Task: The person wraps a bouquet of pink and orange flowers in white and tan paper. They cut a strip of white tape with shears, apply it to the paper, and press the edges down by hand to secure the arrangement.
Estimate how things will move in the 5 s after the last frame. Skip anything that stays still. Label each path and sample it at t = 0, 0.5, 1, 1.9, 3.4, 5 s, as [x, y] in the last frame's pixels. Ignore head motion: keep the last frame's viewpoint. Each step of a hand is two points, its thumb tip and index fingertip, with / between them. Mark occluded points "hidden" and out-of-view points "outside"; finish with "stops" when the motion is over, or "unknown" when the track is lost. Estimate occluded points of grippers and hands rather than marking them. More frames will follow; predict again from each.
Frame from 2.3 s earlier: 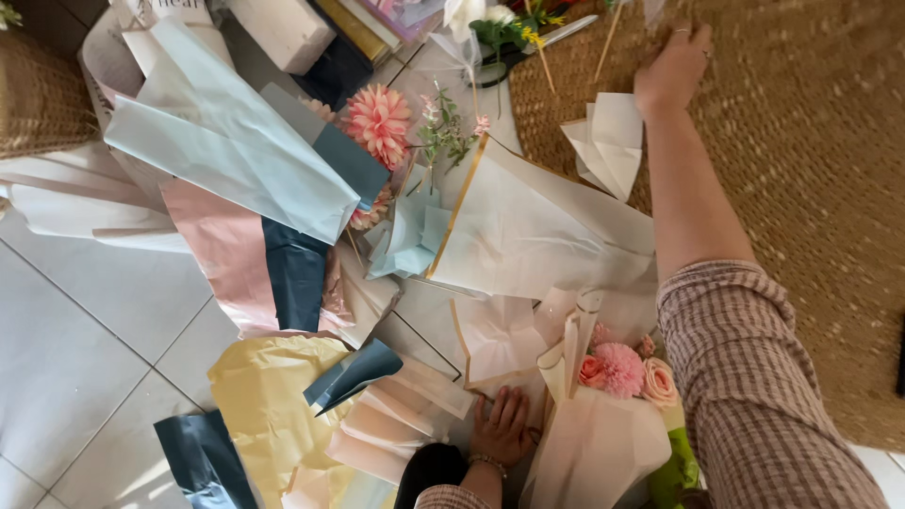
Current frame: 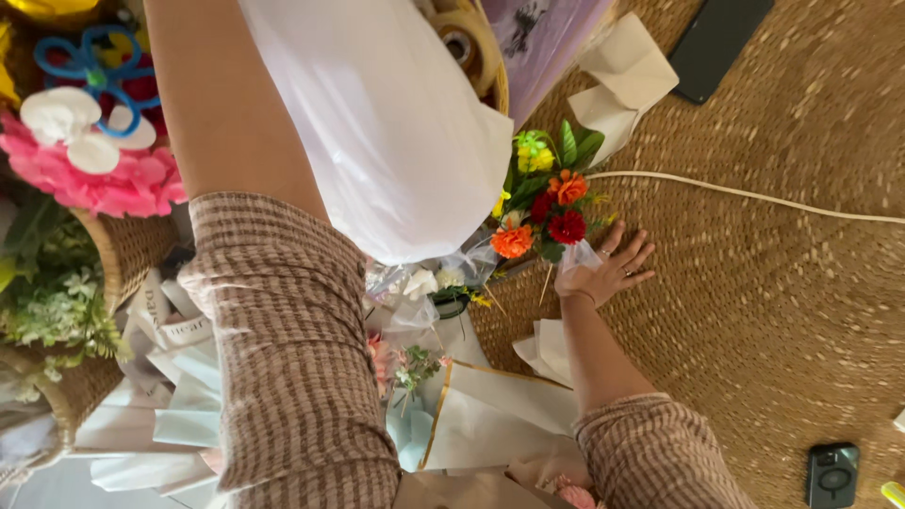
white tape roll: hidden hidden [453, 371] [483, 307] outside outside
black and green scissors: [455, 300] [455, 300] [455, 300] [455, 300] [450, 313] outside
right hand: [606, 259]/[624, 215] [597, 252]/[625, 217] [570, 236]/[621, 221] [570, 231]/[620, 228] outside outside

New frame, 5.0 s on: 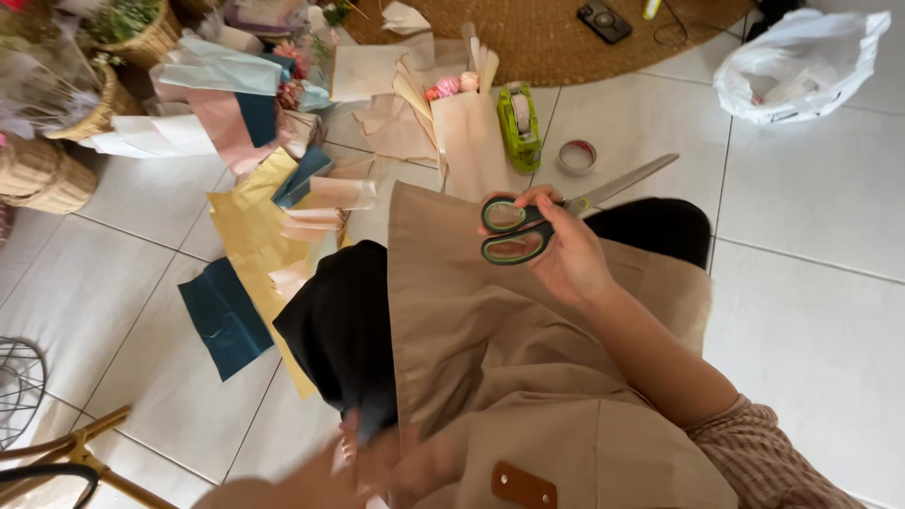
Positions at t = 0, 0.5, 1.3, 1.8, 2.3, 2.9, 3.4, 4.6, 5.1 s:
black and green scissors: [559, 213] [523, 201] [554, 223] [549, 203] [623, 162] stops
folded pale pink gold-edged wrapping sheet: [471, 147] [471, 147] [471, 147] [471, 147] [471, 147] [471, 147] [471, 147] [464, 158] [467, 123]
right hand: [543, 197]/[525, 210] [503, 197]/[490, 206] [540, 218]/[542, 225] [532, 194]/[540, 200] [598, 156]/[635, 168] [514, 209]/[527, 205] [486, 233]/[493, 221] [477, 133]/[491, 127] [486, 112]/[494, 98]

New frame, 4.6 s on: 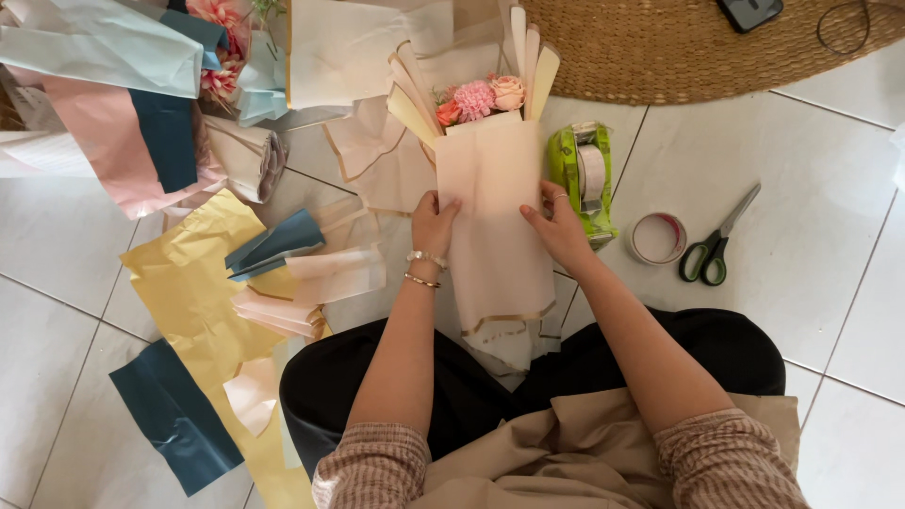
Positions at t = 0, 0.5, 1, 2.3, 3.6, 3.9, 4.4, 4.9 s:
folded pale pink gold-edged wrapping sheet: [493, 221] [509, 204] [509, 205] [549, 329] [507, 254] [491, 242] [496, 215] [500, 208]
left hand: [456, 204]/[451, 199] [467, 187]/[466, 175] [475, 191]/[464, 179] [487, 422]/[520, 400] [482, 196]/[471, 179] [472, 191]/[462, 181] [460, 168]/[443, 165] [457, 170]/[449, 170]
right hand: [521, 206]/[540, 183] [543, 195]/[558, 165] [551, 193]/[552, 175] [618, 376]/[580, 377] [541, 213]/[533, 189] [513, 203]/[513, 191] [524, 177]/[528, 155] [521, 166]/[520, 148]

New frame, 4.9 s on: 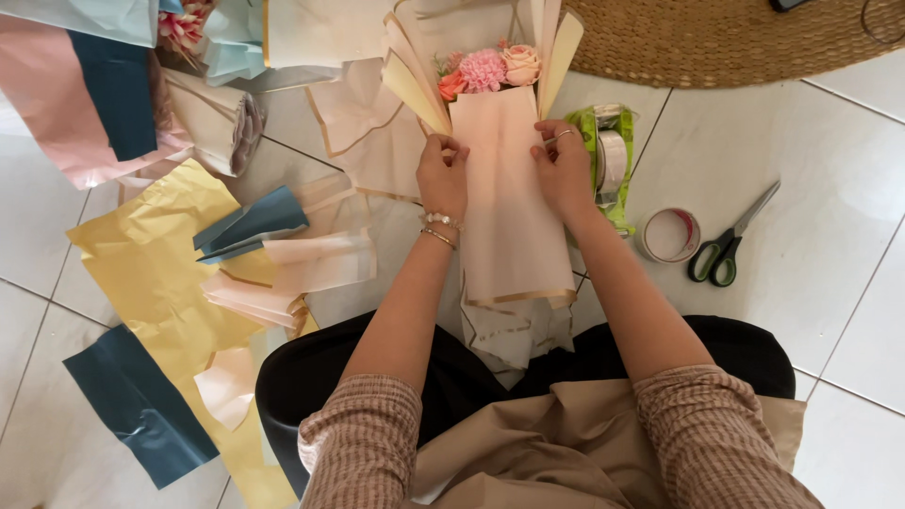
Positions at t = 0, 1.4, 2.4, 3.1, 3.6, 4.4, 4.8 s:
folded pale pink gold-edged wrapping sheet: [509, 195] [506, 208] [504, 207] [504, 215] stops
left hand: [463, 150]/[455, 149] [461, 160]/[460, 132] [467, 161]/[456, 134] [463, 162]/[458, 145] [457, 149]/[457, 136] [452, 157]/[463, 141] [456, 154]/[464, 127]

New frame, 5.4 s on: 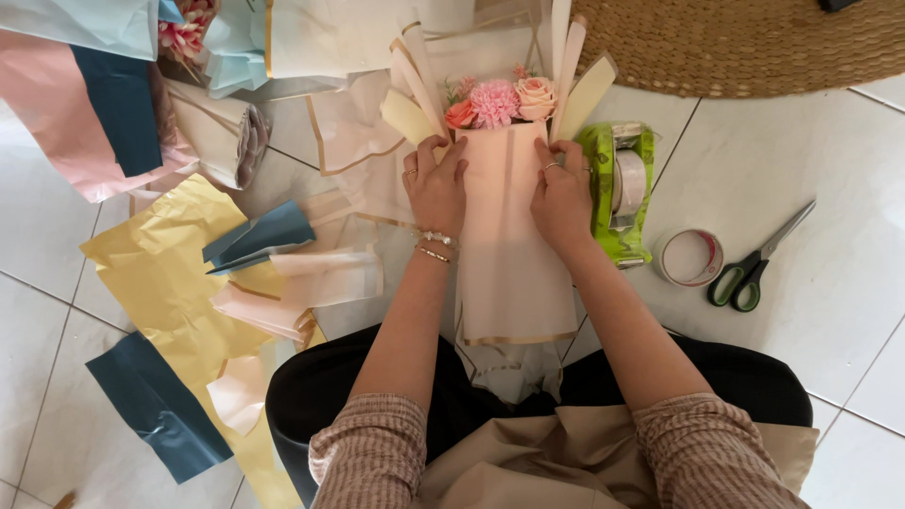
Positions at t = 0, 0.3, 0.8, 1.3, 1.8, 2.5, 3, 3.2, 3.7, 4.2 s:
folded pale pink gold-edged wrapping sheet: [512, 233] [511, 232] [510, 229] [505, 227] [506, 227] [505, 228] [507, 227] [508, 226] [522, 234] [545, 203]
left hand: [463, 164]/[463, 142] [462, 164]/[461, 144] [477, 172]/[463, 143] [464, 170]/[464, 142] [465, 170]/[462, 143] [465, 172]/[454, 139] [467, 173]/[455, 138] [467, 174]/[455, 138] [491, 175]/[459, 128] [454, 223]/[496, 199]
right hand: [545, 176]/[538, 143] [544, 176]/[546, 134] [544, 172]/[546, 130] [541, 174]/[543, 132] [541, 175]/[543, 133] [540, 177]/[541, 133] [541, 174]/[540, 136] [540, 173]/[542, 138] [541, 167]/[535, 162] [551, 206]/[542, 180]

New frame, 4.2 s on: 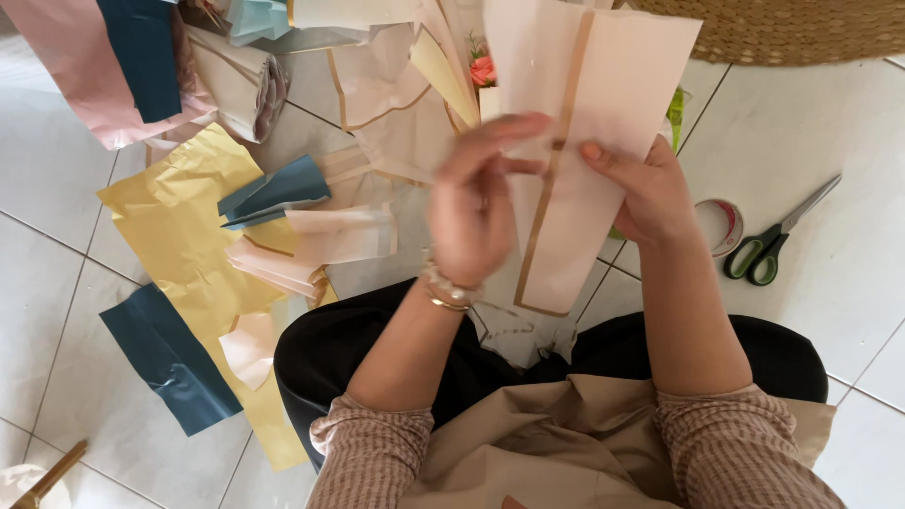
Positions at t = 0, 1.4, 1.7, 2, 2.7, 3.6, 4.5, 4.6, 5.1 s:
folded pale pink gold-edged wrapping sheet: [577, 148] [540, 177] [538, 179] [538, 184] [539, 190] [605, 349] outside outside outside
left hand: [490, 153]/[536, 126] [536, 205]/[513, 140] [498, 174]/[507, 143] [500, 176]/[514, 129] [516, 154]/[511, 132] [558, 265]/[550, 233] outside outside outside
right hand: [584, 150]/[574, 125] [552, 143]/[572, 113] [552, 148]/[589, 89] [558, 144]/[579, 90] [547, 152]/[553, 131] [688, 328]/[669, 287] outside outside outside/[803, 494]

